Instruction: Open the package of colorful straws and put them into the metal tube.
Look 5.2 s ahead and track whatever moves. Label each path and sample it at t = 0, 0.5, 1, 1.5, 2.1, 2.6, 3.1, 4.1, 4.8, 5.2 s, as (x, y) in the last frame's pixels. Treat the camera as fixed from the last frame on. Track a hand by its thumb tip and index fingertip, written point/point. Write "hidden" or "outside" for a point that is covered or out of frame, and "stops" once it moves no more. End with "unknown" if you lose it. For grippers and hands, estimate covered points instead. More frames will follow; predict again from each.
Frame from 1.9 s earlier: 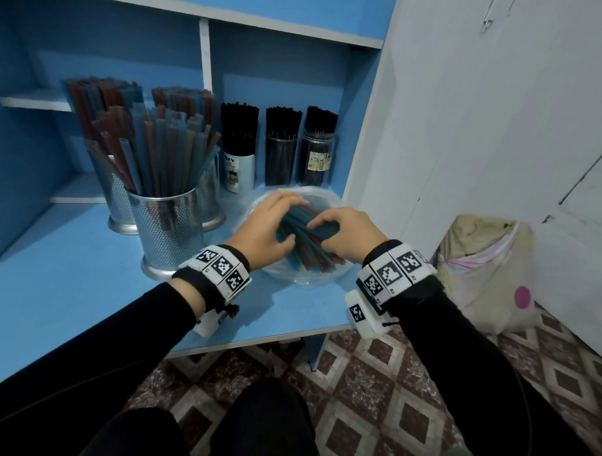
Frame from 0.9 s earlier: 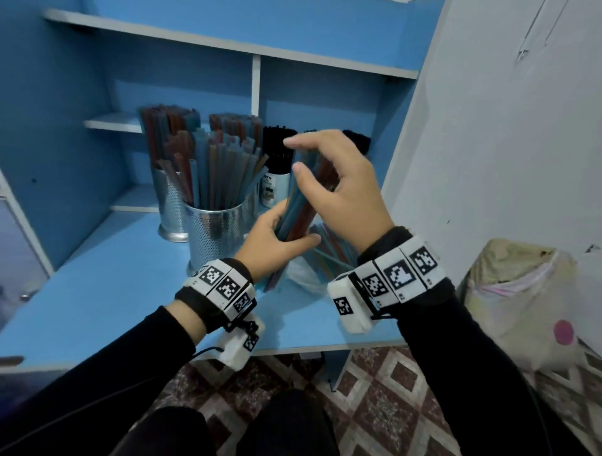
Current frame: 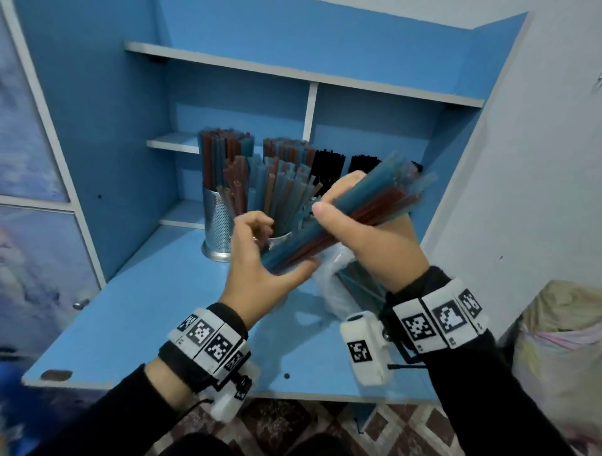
clear plastic bag: (350, 287) (350, 287) (350, 287) (350, 287) (350, 287) (350, 287) (382, 284) (381, 281) (387, 293) (387, 296)
perforated metal tube: (280, 243) (262, 269) (260, 268) (259, 268) (261, 269) stops
bunch of blue and red straws: (346, 212) (309, 162) (267, 178) (255, 191) (255, 191) hidden hidden hidden hidden hidden
bunch of blue, red and green straws: hidden hidden hidden hidden hidden hidden (369, 273) (374, 273) (391, 279) (428, 293)
left hand: (314, 262)/(272, 224) (286, 250)/(257, 205) (287, 249)/(256, 204) (287, 249)/(257, 204) (287, 249)/(254, 203) (273, 264)/(233, 233) (336, 277)/(344, 265) (329, 271)/(348, 261) (382, 295)/(395, 260) (422, 314)/(434, 289)
right hand: (316, 207)/(325, 211) (290, 149)/(299, 167) (253, 150)/(278, 143) (269, 135)/(273, 111) (245, 157)/(245, 159) (349, 211)/(337, 215) (357, 301)/(368, 273) (375, 300)/(359, 283) (416, 305)/(386, 288) (448, 318)/(412, 300)

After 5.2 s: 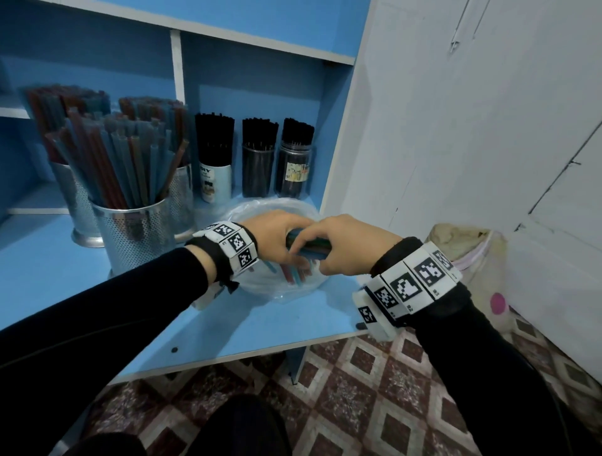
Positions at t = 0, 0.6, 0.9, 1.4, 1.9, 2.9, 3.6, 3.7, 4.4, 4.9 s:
bunch of blue, red and green straws: (307, 244) (326, 233) (319, 193) (254, 200) (198, 224) (110, 181) (78, 172) (97, 178) (185, 223) (186, 208)
left hand: (307, 266)/(318, 241) (330, 254)/(328, 242) (331, 209)/(333, 197) (286, 224)/(274, 206) (222, 252)/(209, 258) (154, 201)/(139, 217) (111, 182)/(128, 181) (129, 192)/(142, 189) (199, 261)/(187, 257) (194, 251)/(184, 256)
right hand: (318, 263)/(287, 252) (332, 248)/(307, 237) (326, 157)/(332, 133) (251, 115)/(247, 89) (136, 201)/(167, 142) (175, 249)/(167, 247) (160, 156)/(148, 145) (146, 160)/(132, 146) (134, 187)/(148, 108) (118, 226)/(137, 197)

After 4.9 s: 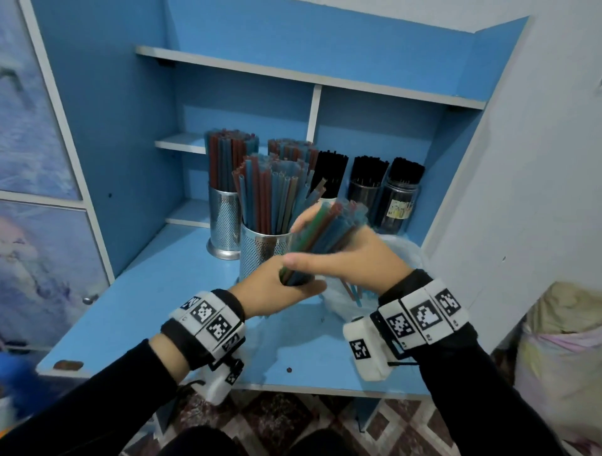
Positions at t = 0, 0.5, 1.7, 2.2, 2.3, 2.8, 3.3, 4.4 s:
clear plastic bag: (357, 293) (357, 293) (357, 293) (357, 293) (357, 293) (357, 293) (394, 283) (376, 283)
perforated metal tube: (262, 252) (266, 269) (266, 269) (267, 268) (266, 267) (267, 258) stops
bunch of blue, red and green straws: (318, 240) (336, 154) (277, 192) (274, 204) hidden hidden hidden hidden
left hand: (328, 282)/(316, 285) (291, 246)/(248, 194) (290, 245)/(266, 207) (287, 245)/(245, 204) (283, 247)/(234, 210) (354, 260)/(360, 248) (333, 255)/(359, 249) (333, 256)/(355, 247)
right hand: (288, 255)/(298, 230) (304, 137)/(310, 143) (261, 143)/(255, 124) (273, 167)/(268, 140) (308, 166)/(301, 149) (378, 288)/(382, 282) (375, 290)/(368, 264) (369, 292)/(363, 283)

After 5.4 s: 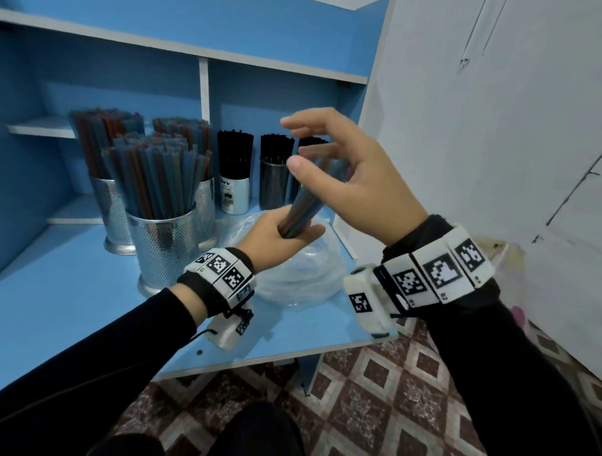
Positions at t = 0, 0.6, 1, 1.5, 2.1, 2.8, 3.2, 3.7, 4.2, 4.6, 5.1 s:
bunch of red and blue straws: (306, 205) (219, 248) (217, 213) (197, 136) (184, 136) (180, 150) (171, 147) (165, 185) hidden hidden hidden
left hand: (322, 226)/(301, 236) (246, 266)/(233, 273) (232, 254)/(227, 237) (188, 227)/(145, 182) (188, 227)/(154, 191) stops
right hand: (297, 159)/(287, 127) (181, 209)/(185, 180) (165, 223)/(178, 223) (149, 117)/(162, 130) (151, 103)/(167, 112) (138, 124)/(153, 138) (123, 104)/(163, 73) (136, 138)/(132, 116) (122, 133)/(131, 99) (126, 117)/(120, 83) (126, 148)/(137, 132)

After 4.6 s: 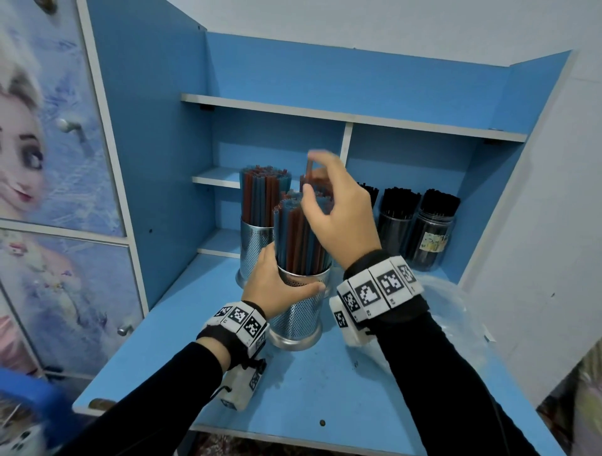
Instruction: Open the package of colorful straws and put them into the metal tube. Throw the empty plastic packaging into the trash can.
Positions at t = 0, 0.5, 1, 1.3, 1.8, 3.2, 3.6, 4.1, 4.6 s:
clear plastic bag: (447, 315) (447, 315) (447, 315) (447, 315) (447, 315) (413, 333) (426, 312) (398, 255) (370, 279)
perforated metal tube: (299, 309) (298, 311) (260, 317) (198, 286) (212, 250) stops
left hand: (324, 285)/(291, 242) (324, 288)/(293, 244) (280, 293)/(247, 249) (217, 261)/(187, 236) (223, 225)/(187, 205) (406, 304)/(424, 303) (434, 360)/(431, 324) (368, 254)/(355, 203) (327, 271)/(326, 230)
right hand: (306, 187)/(306, 158) (296, 211)/(301, 195) (294, 195)/(297, 183) (254, 223)/(286, 211) (248, 234)/(284, 223) (457, 339)/(473, 334) (464, 298)/(474, 304) (469, 275)/(492, 260) (415, 277)/(454, 240)

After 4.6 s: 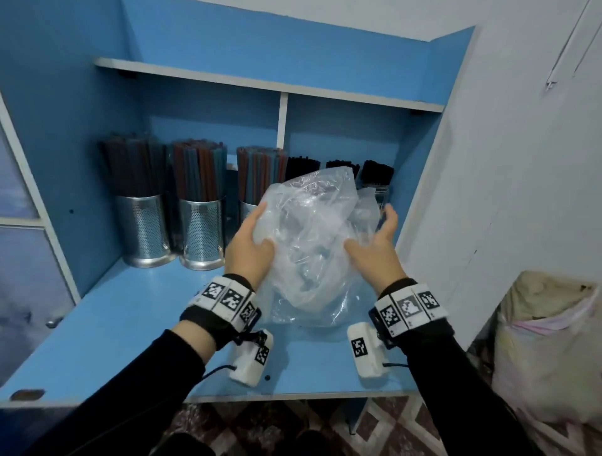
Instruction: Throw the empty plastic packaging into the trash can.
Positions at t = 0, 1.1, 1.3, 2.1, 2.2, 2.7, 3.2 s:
clear plastic bag: (313, 246) outside outside outside outside outside outside
left hand: (267, 239)/(263, 199) outside outside outside outside outside outside
right hand: (347, 237)/(380, 202) outside outside outside outside outside outside

